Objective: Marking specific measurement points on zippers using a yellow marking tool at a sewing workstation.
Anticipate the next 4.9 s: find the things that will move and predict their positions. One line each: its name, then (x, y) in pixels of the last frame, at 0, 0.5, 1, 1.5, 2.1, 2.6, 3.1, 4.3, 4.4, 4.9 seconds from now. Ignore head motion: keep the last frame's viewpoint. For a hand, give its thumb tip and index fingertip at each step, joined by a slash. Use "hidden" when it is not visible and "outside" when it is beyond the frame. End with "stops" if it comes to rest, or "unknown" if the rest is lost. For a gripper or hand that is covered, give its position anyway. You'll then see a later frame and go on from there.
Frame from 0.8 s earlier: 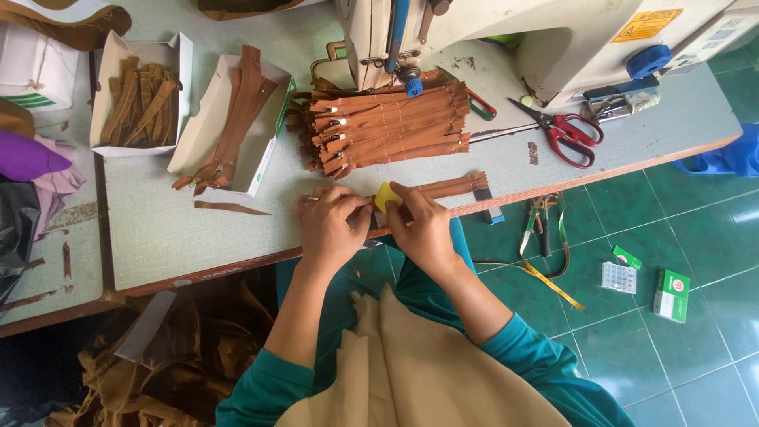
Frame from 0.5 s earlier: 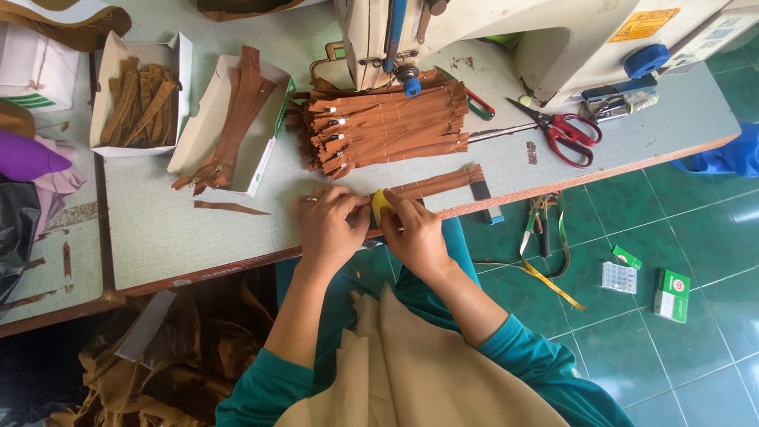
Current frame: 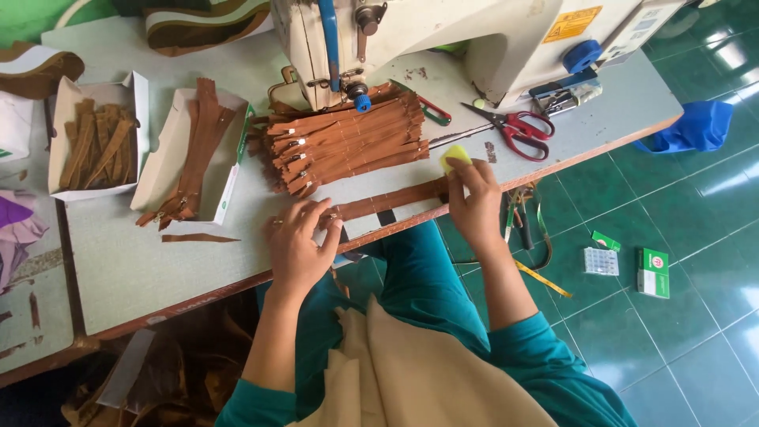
yellow marking chalk: (455, 158) (451, 131) (450, 96) (455, 162) (445, 170) (417, 161) (413, 156) (470, 153) (473, 155) (477, 154)
brown zipper: (385, 202) (372, 168) hidden hidden hidden hidden hidden hidden hidden hidden
brown zipper: hidden hidden hidden hidden (198, 128) (300, 168) (376, 196) (377, 205) (382, 204) (385, 204)
left hand: (339, 222)/(332, 203) (322, 193)/(321, 184) (223, 156)/(215, 146) (191, 184)/(187, 177) (181, 150)/(180, 156) (267, 185)/(271, 182) (338, 212)/(344, 210) (339, 224)/(337, 214) stops
right hand: (453, 171)/(448, 160) (437, 150)/(443, 131) (433, 118)/(443, 94) (441, 179)/(450, 159) (433, 189)/(439, 170) (387, 198)/(411, 163) (410, 174)/(410, 165) (446, 180)/(467, 154) (447, 179)/(469, 155) (453, 176)/(471, 152)

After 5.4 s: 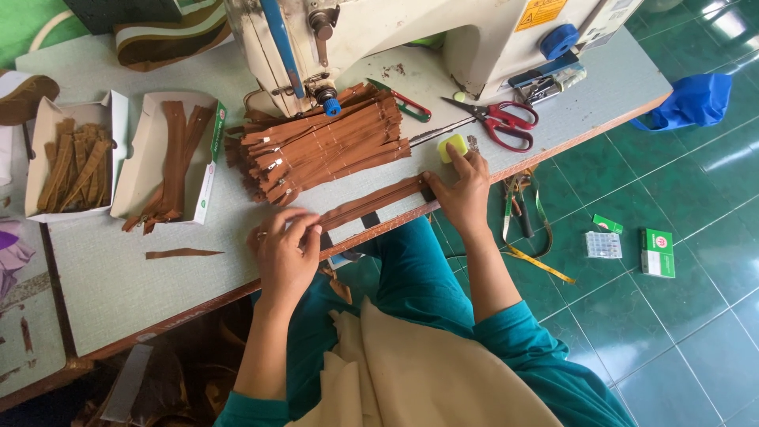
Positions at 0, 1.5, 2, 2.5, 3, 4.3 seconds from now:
yellow marking chalk: (452, 148) (436, 174) (423, 183) (429, 177) (418, 172) (427, 167)
left hand: (317, 229)/(318, 219) (412, 188)/(411, 186) (410, 186)/(412, 185) (413, 188)/(412, 187) (412, 187)/(412, 186) (362, 209)/(364, 205)
right hand: (431, 175)/(449, 147) (435, 180)/(446, 185) (428, 191)/(428, 182) (433, 183)/(432, 168) (423, 177)/(421, 163) (431, 168)/(440, 166)

